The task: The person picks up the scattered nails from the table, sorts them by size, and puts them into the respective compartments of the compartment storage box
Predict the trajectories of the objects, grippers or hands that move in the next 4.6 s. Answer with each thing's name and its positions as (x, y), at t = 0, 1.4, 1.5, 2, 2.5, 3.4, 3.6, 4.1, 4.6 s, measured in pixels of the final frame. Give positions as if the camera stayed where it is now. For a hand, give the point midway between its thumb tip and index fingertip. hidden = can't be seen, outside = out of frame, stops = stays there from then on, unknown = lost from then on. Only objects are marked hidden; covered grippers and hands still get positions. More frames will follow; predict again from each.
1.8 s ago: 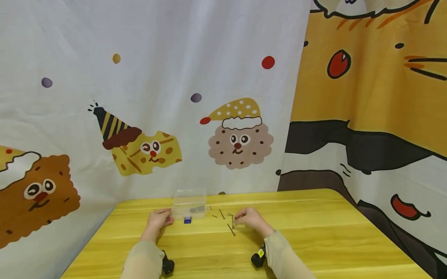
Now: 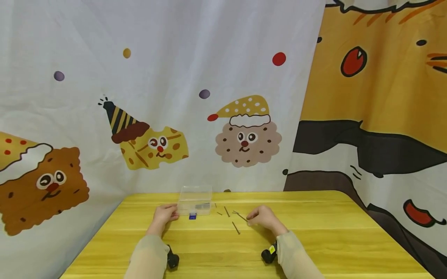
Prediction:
long metal nail: (242, 218) (241, 207) (240, 203) (239, 190) (233, 190) (212, 195) (209, 197) (206, 202) (203, 205)
right hand: (248, 223) (248, 208) (248, 204) (246, 190) (240, 190) (217, 195) (215, 196) (212, 201) (208, 204)

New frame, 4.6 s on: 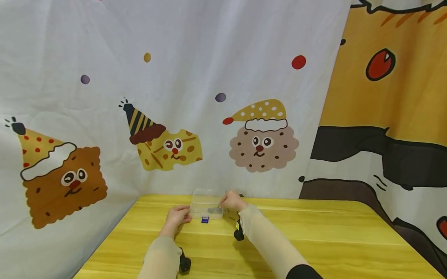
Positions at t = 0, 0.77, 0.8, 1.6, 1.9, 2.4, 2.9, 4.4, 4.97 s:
long metal nail: (249, 234) (249, 234) (249, 234) (249, 234) (248, 233) (249, 231) (250, 229) (248, 220) (248, 204)
right hand: (220, 208) (233, 203) (234, 203) (251, 229) (249, 235) (251, 235) (258, 233) (257, 220) (255, 203)

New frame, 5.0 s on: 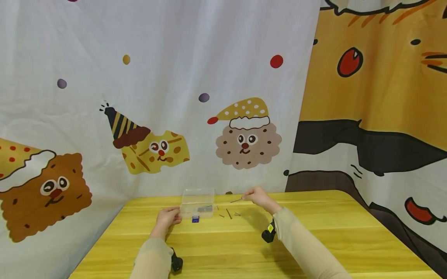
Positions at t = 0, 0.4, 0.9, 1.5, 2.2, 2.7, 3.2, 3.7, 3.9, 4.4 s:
long metal nail: (236, 201) (232, 193) (222, 194) (212, 196) (205, 204) (204, 207) hidden hidden hidden hidden
right hand: (243, 199) (237, 192) (228, 191) (218, 194) (209, 201) (208, 205) (216, 199) (229, 204) (232, 207) (232, 216)

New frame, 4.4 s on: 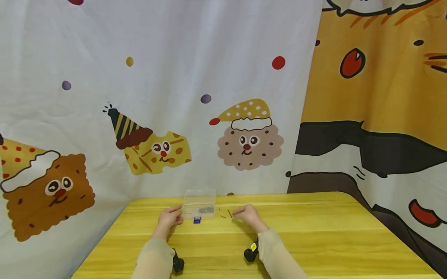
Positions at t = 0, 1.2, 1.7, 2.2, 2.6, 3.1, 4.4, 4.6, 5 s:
long metal nail: (230, 215) (230, 213) (230, 213) (230, 213) (232, 212) (233, 205) (227, 187) (222, 191) (218, 196)
right hand: (233, 217) (234, 219) (233, 219) (234, 219) (237, 217) (241, 208) (234, 189) (231, 193) (225, 198)

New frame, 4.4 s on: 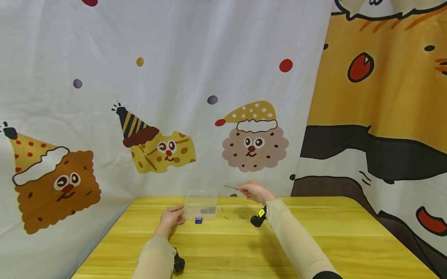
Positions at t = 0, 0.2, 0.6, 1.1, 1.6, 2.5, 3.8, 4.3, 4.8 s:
long metal nail: (231, 188) (226, 192) (221, 196) (216, 197) (212, 204) hidden hidden hidden hidden
right hand: (238, 190) (235, 194) (229, 199) (226, 199) (221, 206) (216, 203) (247, 215) (245, 219) (244, 219)

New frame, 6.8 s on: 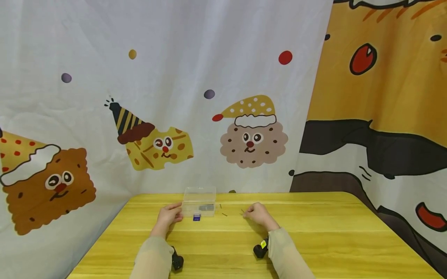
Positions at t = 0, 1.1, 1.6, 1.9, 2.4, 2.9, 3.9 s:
short metal nail: (244, 212) (245, 196) (238, 192) (236, 187) (227, 189) (222, 187) (211, 201)
right hand: (245, 217) (248, 200) (242, 194) (239, 189) (230, 190) (226, 188) (213, 203)

